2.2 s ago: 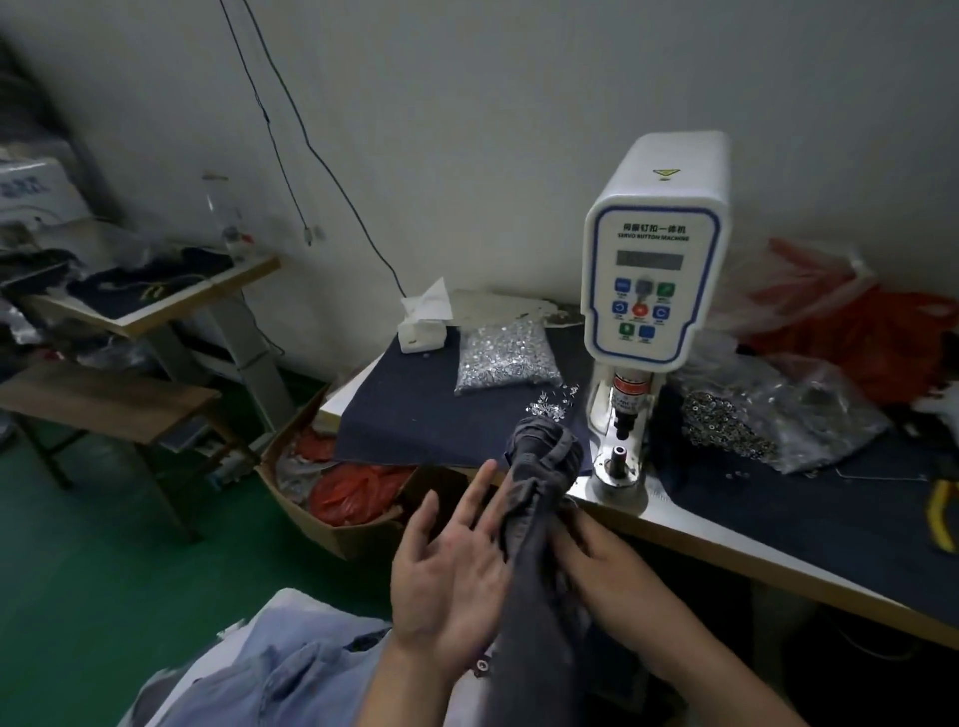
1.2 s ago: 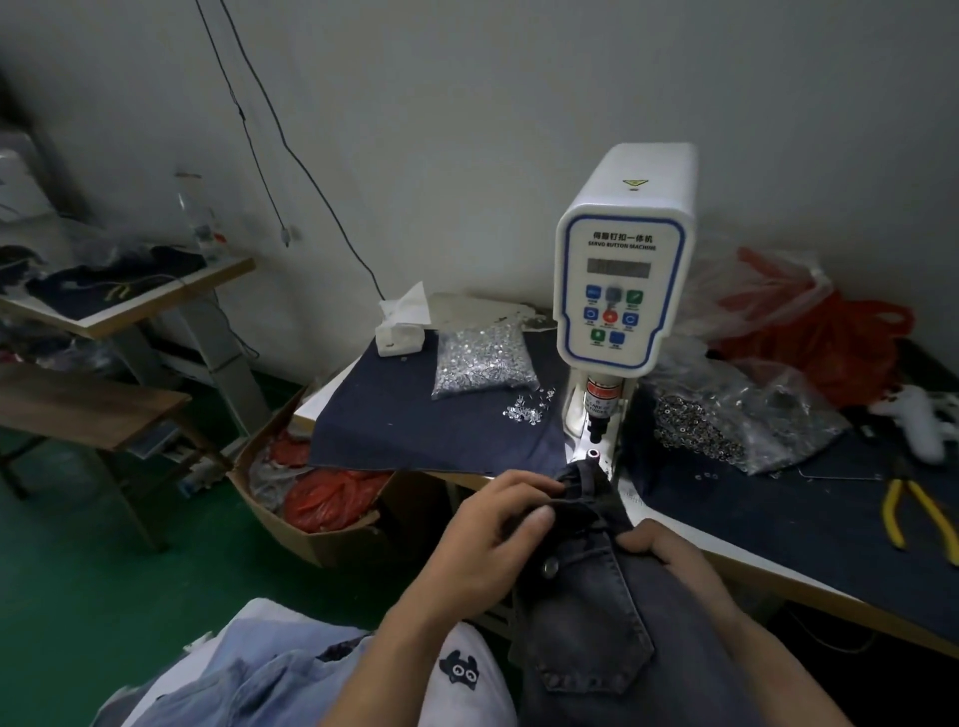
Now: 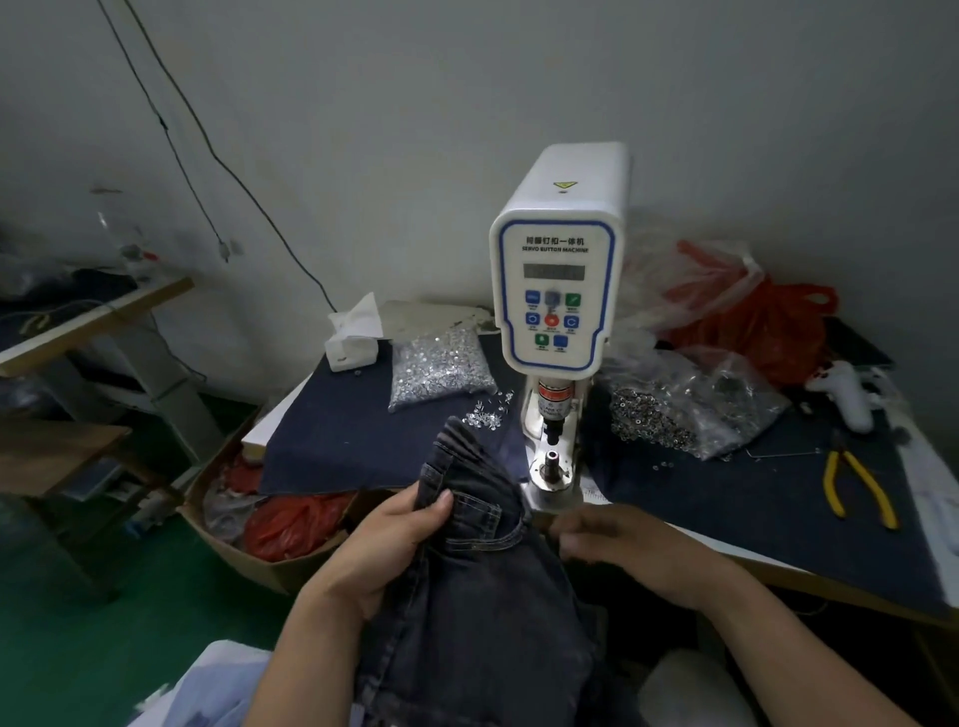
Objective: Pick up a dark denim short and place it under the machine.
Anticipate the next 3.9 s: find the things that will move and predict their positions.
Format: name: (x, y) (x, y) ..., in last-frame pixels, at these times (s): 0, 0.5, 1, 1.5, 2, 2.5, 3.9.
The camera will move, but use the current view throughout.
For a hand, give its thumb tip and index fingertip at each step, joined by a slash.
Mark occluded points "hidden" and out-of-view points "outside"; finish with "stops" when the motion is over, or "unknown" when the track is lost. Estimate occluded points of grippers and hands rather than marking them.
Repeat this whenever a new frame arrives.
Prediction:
dark denim shorts: (477, 600) (430, 565) (442, 521) (429, 515) (432, 511) (436, 505) (433, 535)
left hand: (457, 493)/(479, 491) (412, 449)/(430, 459) (432, 410)/(429, 415) (439, 395)/(442, 419) (461, 412)/(464, 409) (458, 408)/(460, 413) (433, 411)/(438, 407)
right hand: (559, 542)/(557, 551) (720, 424)/(722, 425) (700, 409)/(710, 415) (669, 450)/(667, 436) (673, 453)/(669, 436) (673, 445)/(675, 434) (555, 444)/(567, 452)

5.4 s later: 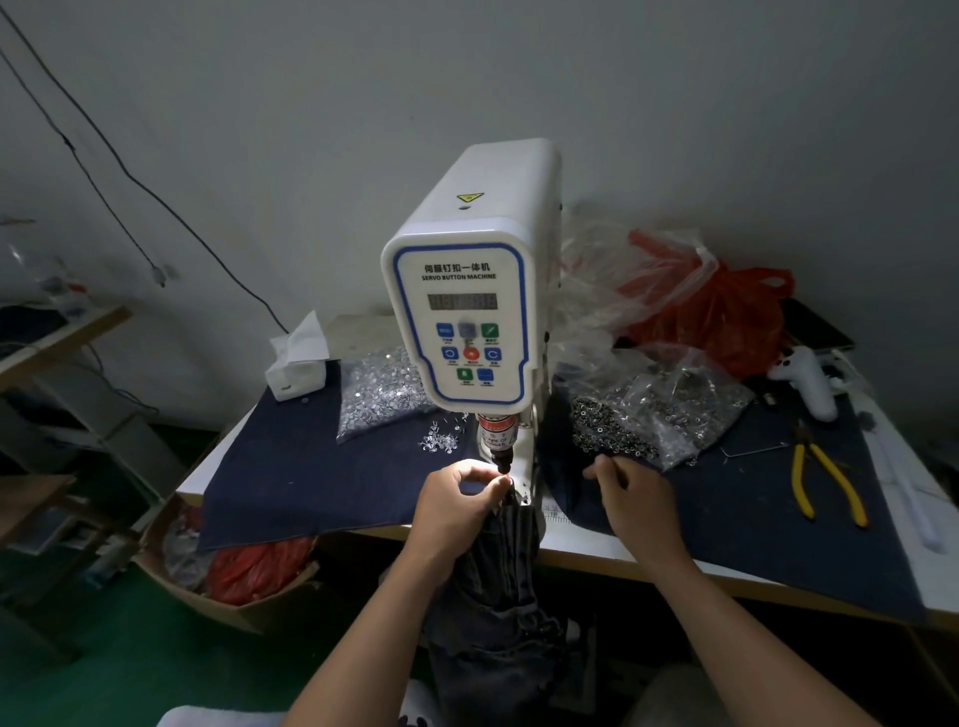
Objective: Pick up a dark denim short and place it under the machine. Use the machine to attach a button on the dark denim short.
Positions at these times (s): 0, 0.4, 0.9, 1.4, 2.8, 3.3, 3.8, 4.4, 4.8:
dark denim shorts: (491, 607) (496, 614) (497, 610) (425, 649) (448, 660) (463, 666) (558, 695) (518, 684) (547, 681)
left hand: (507, 478)/(501, 482) (509, 479)/(505, 482) (500, 480)/(498, 484) (414, 506)/(415, 510) (299, 517)/(342, 511) (304, 530)/(334, 524) (507, 595)/(514, 579) (488, 573)/(479, 615) (484, 571)/(481, 578)
right hand: (601, 457)/(582, 476) (597, 461)/(580, 481) (595, 464)/(580, 485) (464, 618)/(439, 570) (577, 576)/(580, 595) (568, 571)/(540, 557) (499, 568)/(495, 552) (533, 593)/(555, 599) (536, 567)/(577, 591)

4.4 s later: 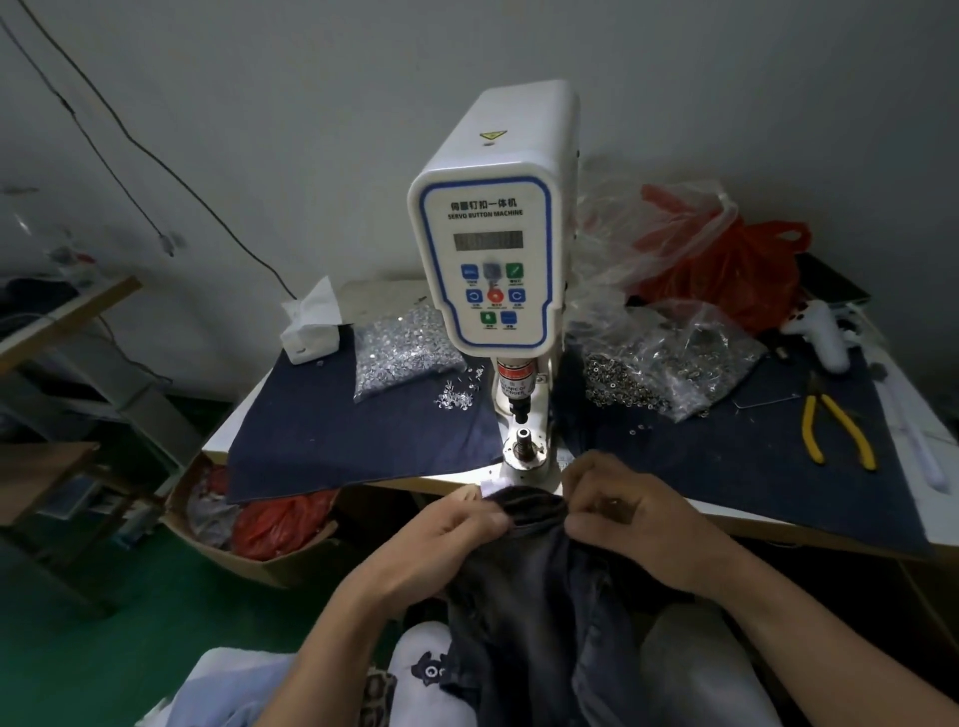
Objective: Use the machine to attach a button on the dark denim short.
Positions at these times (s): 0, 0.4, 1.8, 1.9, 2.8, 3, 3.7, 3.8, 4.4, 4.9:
dark denim shorts: (542, 607) (570, 604) (568, 531) (569, 533) (566, 531) (566, 532) (570, 536) (570, 536) (573, 536) (557, 552)
left hand: (511, 510)/(502, 549) (509, 507)/(505, 514) (482, 452)/(499, 450) (484, 457)/(499, 450) (499, 431)/(500, 439) (500, 434)/(501, 442) (503, 433)/(504, 440) (504, 434)/(505, 441) (504, 434)/(506, 443) (459, 440)/(484, 442)
right hand: (555, 526)/(577, 531) (557, 504)/(596, 525) (563, 419)/(564, 435) (563, 420)/(560, 439) (570, 417)/(560, 434) (560, 416)/(567, 439) (572, 421)/(568, 439) (570, 421)/(567, 440) (571, 421)/(576, 444) (552, 444)/(563, 458)

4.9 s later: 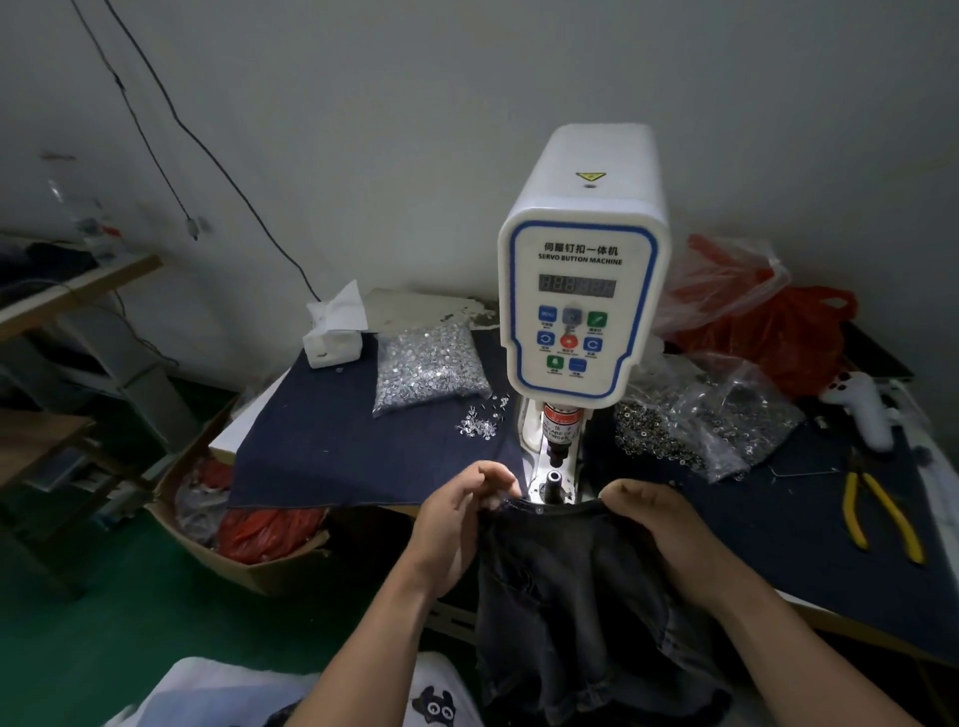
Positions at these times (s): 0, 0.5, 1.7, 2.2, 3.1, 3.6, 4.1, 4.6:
dark denim shorts: (587, 615) (552, 618) (486, 581) (499, 551) (491, 559) (486, 567) (488, 583) (551, 605)
small silver rivet: hidden hidden hidden hidden hidden hidden (473, 439) (553, 465)
left hand: (490, 476)/(515, 482) (481, 509)/(475, 513) (458, 420)/(458, 417) (461, 429)/(462, 424) (457, 428)/(459, 425) (453, 427)/(459, 422) (470, 446)/(469, 444) (551, 469)/(551, 472)
right hand: (591, 495)/(601, 512) (695, 436)/(693, 452) (667, 439)/(670, 449) (673, 446)/(668, 449) (611, 461)/(600, 466) (556, 467)/(563, 474) (559, 465)/(557, 472) (662, 463)/(644, 468)

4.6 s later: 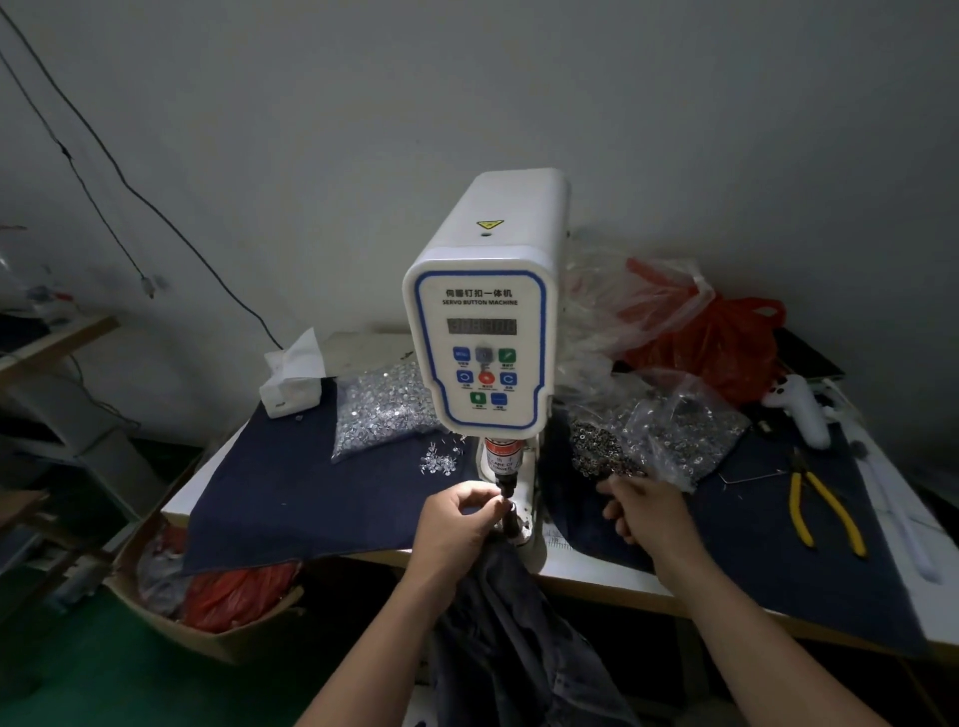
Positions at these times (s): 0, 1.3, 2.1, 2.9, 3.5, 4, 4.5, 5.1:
dark denim shorts: (512, 642) (503, 657) (542, 678) (570, 685) (576, 680) (566, 673) (572, 641) (561, 621)
left hand: (504, 500)/(504, 503) (444, 505)/(473, 502) (485, 584)/(486, 572) (511, 589)/(505, 587) (498, 558)/(494, 574) (482, 544)/(465, 579) (471, 542)/(475, 552) (473, 518)/(477, 527)
right hand: (614, 482)/(597, 489) (541, 521)/(532, 526) (530, 590)/(536, 580) (546, 602)/(553, 574) (548, 573)/(535, 585) (546, 561)/(548, 572) (549, 529)/(561, 549) (546, 499)/(568, 527)

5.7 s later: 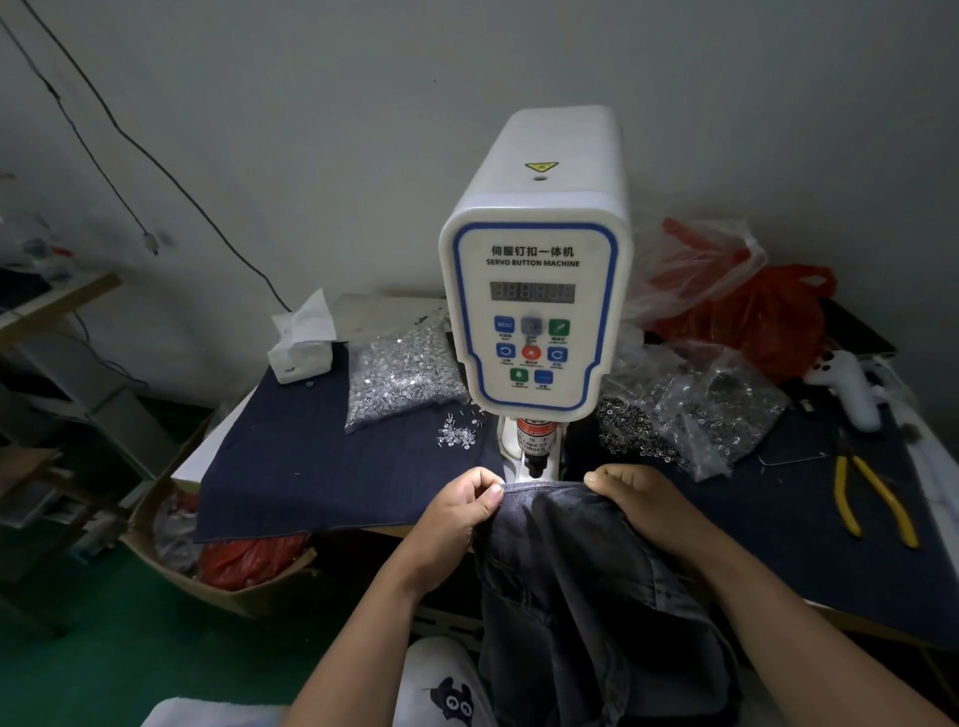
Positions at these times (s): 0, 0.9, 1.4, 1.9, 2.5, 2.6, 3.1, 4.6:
dark denim shorts: (592, 607) (593, 613) (595, 644) (472, 603) (466, 587) (464, 587) (493, 624) (544, 644)
small silver rivet: hidden hidden hidden hidden (440, 439) (444, 445) (473, 478) (535, 483)
left hand: (504, 484)/(505, 499) (505, 486)/(507, 500) (516, 537)/(518, 557) (411, 443)/(429, 473) (435, 438)/(438, 440) (428, 437)/(435, 438) (463, 480)/(469, 476) (534, 480)/(532, 482)
right hand: (583, 473)/(616, 502) (582, 478)/(613, 504) (549, 511)/(563, 537) (660, 433)/(656, 445) (659, 425)/(648, 443) (652, 419)/(643, 424) (541, 472)/(546, 480) (592, 486)/(570, 492)

